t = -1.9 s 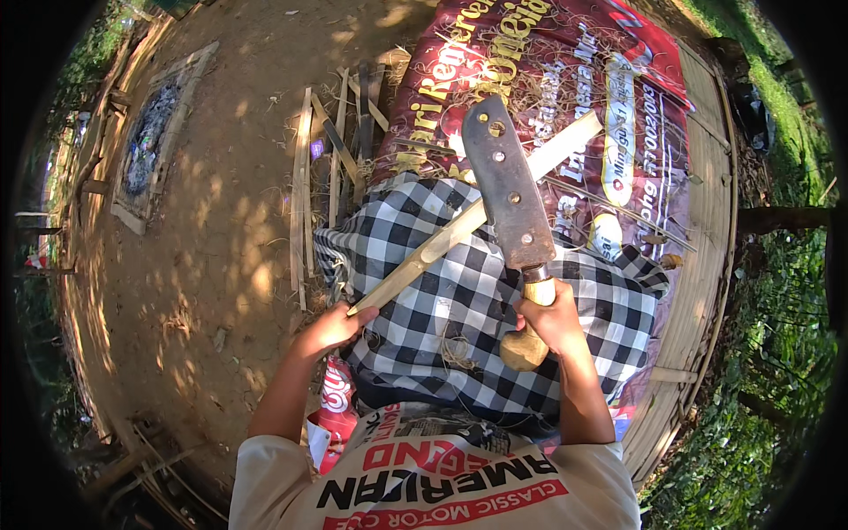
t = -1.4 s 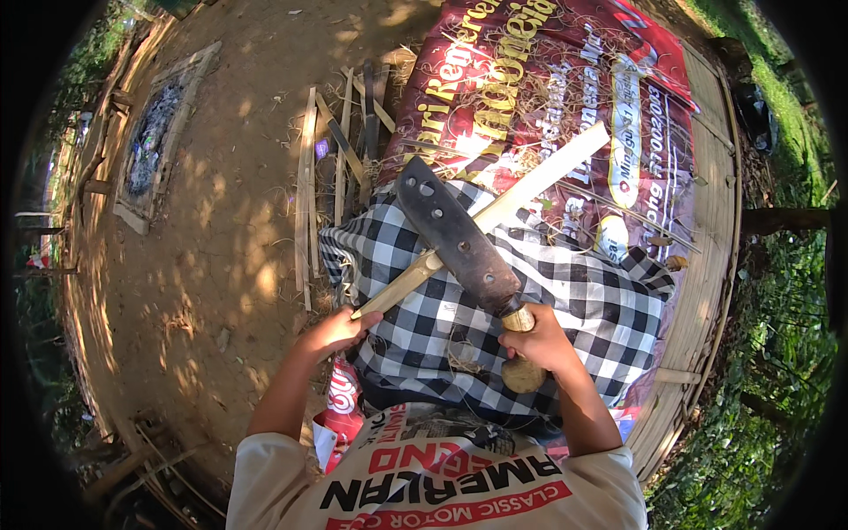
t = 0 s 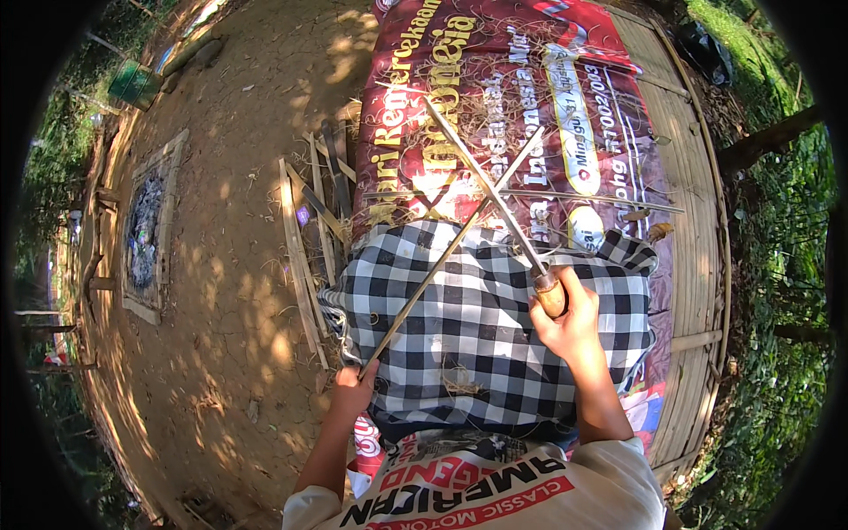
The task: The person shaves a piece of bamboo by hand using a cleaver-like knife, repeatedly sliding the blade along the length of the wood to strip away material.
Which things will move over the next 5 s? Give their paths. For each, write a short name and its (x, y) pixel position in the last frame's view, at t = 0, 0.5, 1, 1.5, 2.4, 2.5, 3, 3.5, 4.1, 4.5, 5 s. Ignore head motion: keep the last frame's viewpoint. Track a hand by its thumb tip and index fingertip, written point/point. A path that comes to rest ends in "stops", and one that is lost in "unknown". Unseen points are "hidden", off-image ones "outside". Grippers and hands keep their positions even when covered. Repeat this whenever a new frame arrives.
cleaver with wooden handle: (504, 212) (425, 286) (486, 233) (415, 272) (499, 179) (492, 177) (480, 187) (447, 226) (573, 143) (593, 128) (491, 189)
long bamboo strip with dark skin: (444, 258) (435, 256) (432, 266) (429, 241) (441, 248) (438, 244) (422, 243) (412, 253) (422, 234) (428, 263) (432, 278)
left hand: (376, 363)/(364, 379) (374, 365)/(363, 381) (379, 364)/(365, 381) (373, 361)/(360, 383) (375, 352)/(360, 364) (375, 353)/(362, 371) (368, 352)/(359, 372) (371, 349)/(358, 370) (370, 349)/(361, 371) (391, 373)/(369, 377) (390, 370)/(372, 377)
right hand: (536, 299)/(547, 280) (502, 283)/(503, 276) (561, 231)/(562, 228) (495, 265)/(495, 258) (568, 207)/(568, 199) (556, 217)/(557, 205) (548, 201)/(551, 196) (515, 245)/(520, 236) (608, 201)/(617, 190) (582, 201)/(584, 194) (533, 279)/(540, 265)

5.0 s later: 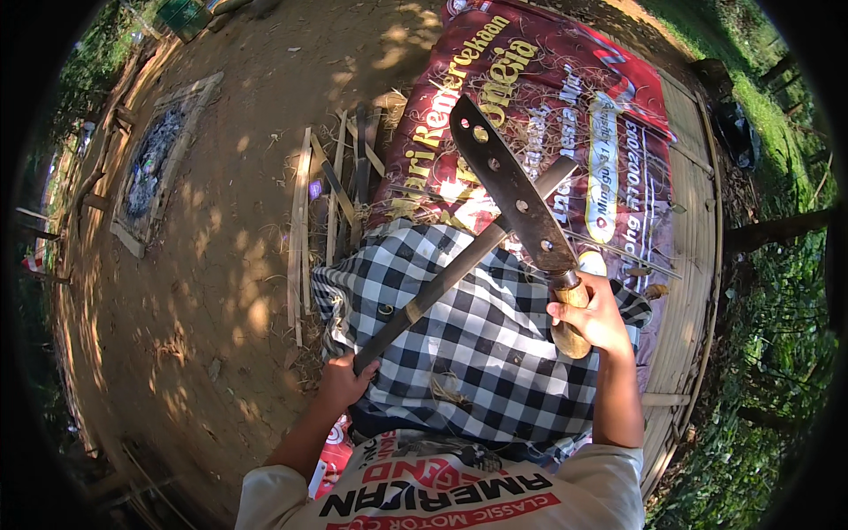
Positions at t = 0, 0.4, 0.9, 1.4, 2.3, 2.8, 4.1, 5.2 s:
cleaver with wooden handle: (529, 216) (559, 217) (569, 214) (567, 214) (559, 218) (522, 228) (415, 304) (496, 250)
long bamboo strip with dark skin: (440, 284) (436, 288) (440, 304) (438, 299) (434, 298) (433, 298) (442, 286) (428, 291)
right hand: (546, 308)/(555, 297) (559, 292)/(562, 284) (556, 286)/(563, 281) (552, 282)/(558, 277) (550, 291)/(553, 286) (528, 298)/(537, 284) (458, 346)/(463, 328) (490, 318)/(502, 308)

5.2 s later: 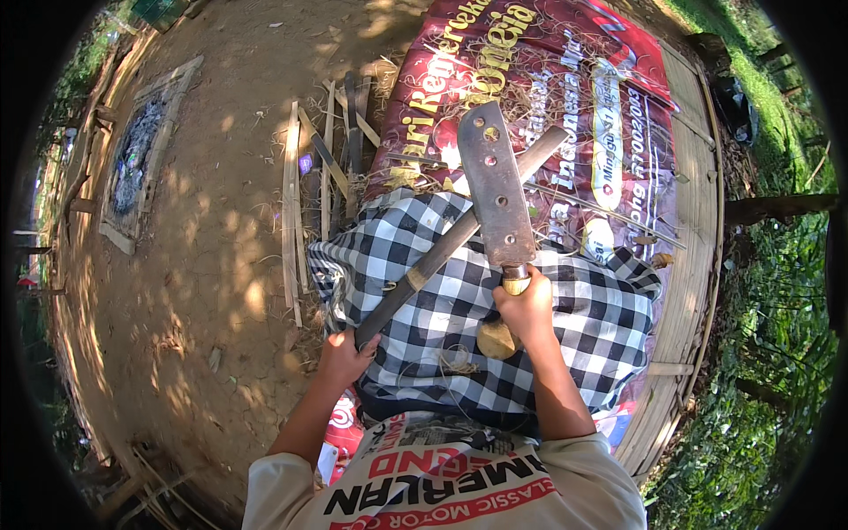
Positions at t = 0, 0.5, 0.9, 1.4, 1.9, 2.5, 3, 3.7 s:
cleaver with wooden handle: (504, 216) (474, 233) (448, 253) (455, 238) (545, 167) (474, 213) (484, 210) (443, 241)
long bamboo strip with dark skin: (432, 261) (430, 260) (419, 275) (422, 263) (432, 254) (435, 260) (428, 261) (421, 263)
right hand: (501, 288)/(512, 277) (508, 297)/(516, 278) (487, 308)/(493, 288) (483, 305)/(487, 290) (544, 243)/(553, 229) (507, 280)/(516, 262) (511, 281)/(515, 260) (482, 305)/(485, 286)

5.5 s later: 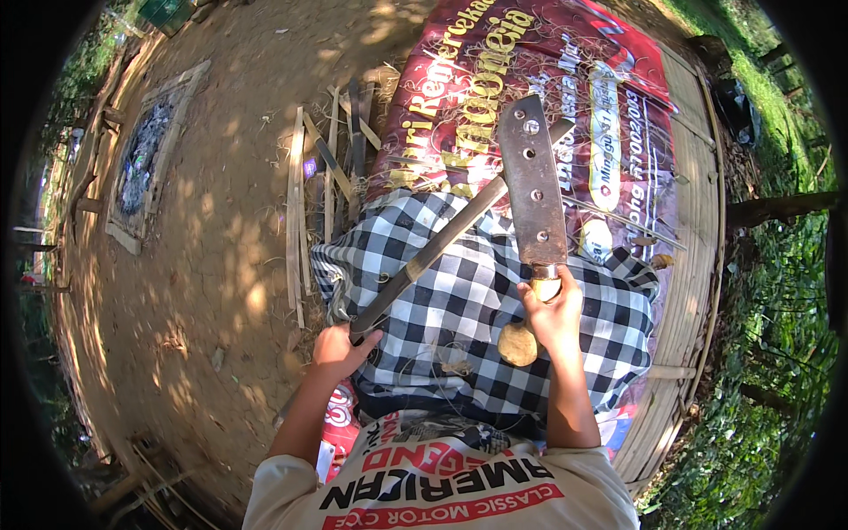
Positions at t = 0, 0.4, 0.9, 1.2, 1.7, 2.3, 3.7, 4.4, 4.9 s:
cleaver with wooden handle: (537, 212) (419, 261) (398, 265) (466, 192) (418, 220) (511, 148) (571, 130) (424, 229) (540, 136)
long bamboo strip with dark skin: (431, 252) (421, 235) (416, 234) (427, 237) (409, 258) (426, 243) (440, 240) (433, 208) (430, 232)
left hand: (380, 336)/(362, 328) (377, 358)/(366, 358) (378, 352)/(360, 354) (380, 354)/(359, 357) (378, 353)/(356, 359) (381, 356)/(355, 339) (382, 353)/(356, 345) (375, 348)/(361, 348) (378, 345)/(367, 340)
right hand: (526, 286)/(538, 275) (487, 301)/(487, 278) (465, 276)/(470, 269) (526, 225)/(532, 214) (489, 240)/(493, 231) (551, 213)/(561, 190) (576, 210)/(585, 198) (506, 251)/(507, 247) (586, 193)/(592, 180)

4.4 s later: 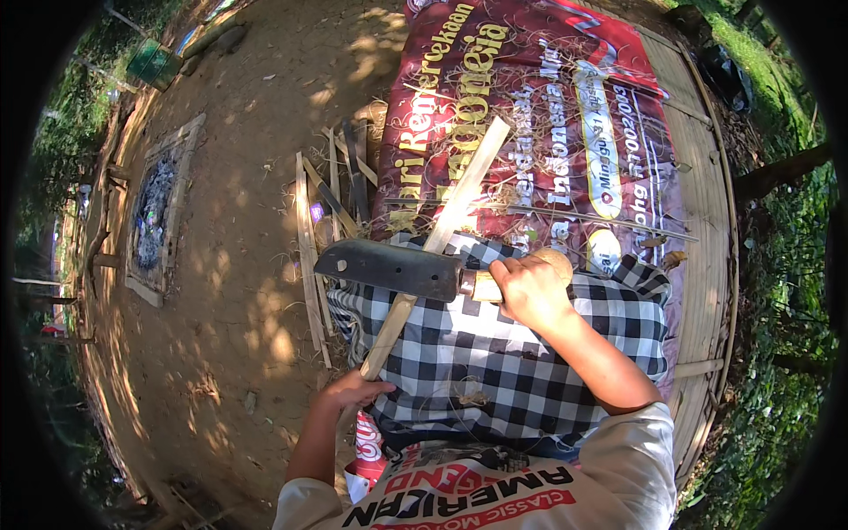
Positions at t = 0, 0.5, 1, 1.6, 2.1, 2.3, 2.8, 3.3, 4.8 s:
cleaver with wooden handle: (424, 273) (527, 158) (481, 184) (538, 176) (433, 260) (483, 208) (463, 226) (632, 169) (579, 231)
long bamboo strip with dark skin: (435, 245) (434, 270) (429, 265) (425, 259) (411, 287) (427, 261) (430, 258) (435, 252) (442, 307)
left hand: (394, 387)/(380, 388) (396, 384)/(386, 380) (392, 385)/(381, 382) (381, 360)/(360, 383) (377, 351)/(358, 377) (377, 352)/(359, 377) (378, 344)/(360, 371) (384, 347)/(368, 374) (380, 386)/(372, 382)
right hand: (507, 283)/(508, 279) (583, 209)/(586, 195) (558, 208)/(559, 203) (576, 258)/(583, 242) (508, 259)/(506, 251) (553, 232)/(555, 221) (535, 247)/(533, 237) (627, 211)/(633, 211) (581, 342)/(584, 317)

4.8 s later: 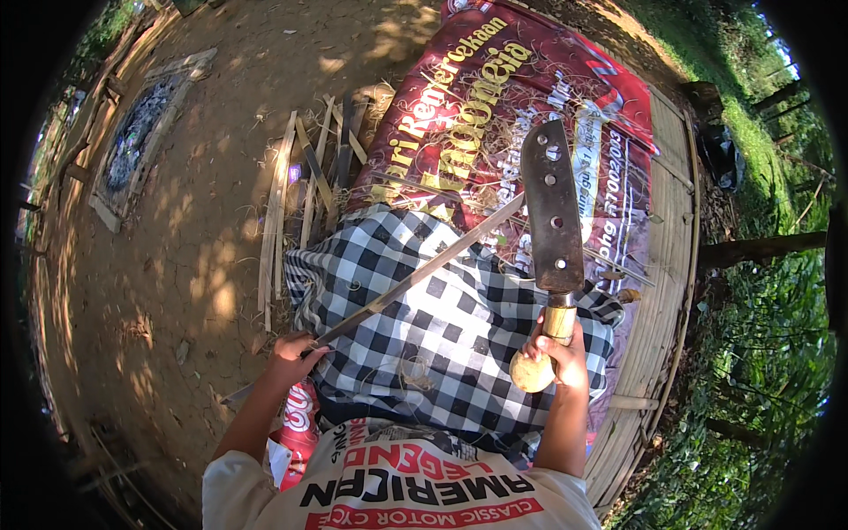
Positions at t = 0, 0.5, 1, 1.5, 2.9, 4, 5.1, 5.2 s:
cleaver with wooden handle: (555, 238) (548, 216) (543, 237) (546, 247) (550, 259) (563, 254) (520, 257) (524, 256)
left hand: (326, 351)/(318, 346) (321, 336)/(311, 334) (321, 330)/(307, 330) (321, 331)/(307, 328) (319, 331)/(306, 329) (322, 332)/(313, 328) (322, 331)/(310, 326) (320, 331)/(306, 327)
right hand: (537, 340)/(543, 319) (534, 312)/(538, 293) (527, 323)/(527, 307) (525, 330)/(526, 314) (538, 340)/(534, 322) (543, 339)/(537, 319) (524, 339)/(518, 320) (530, 340)/(523, 321)

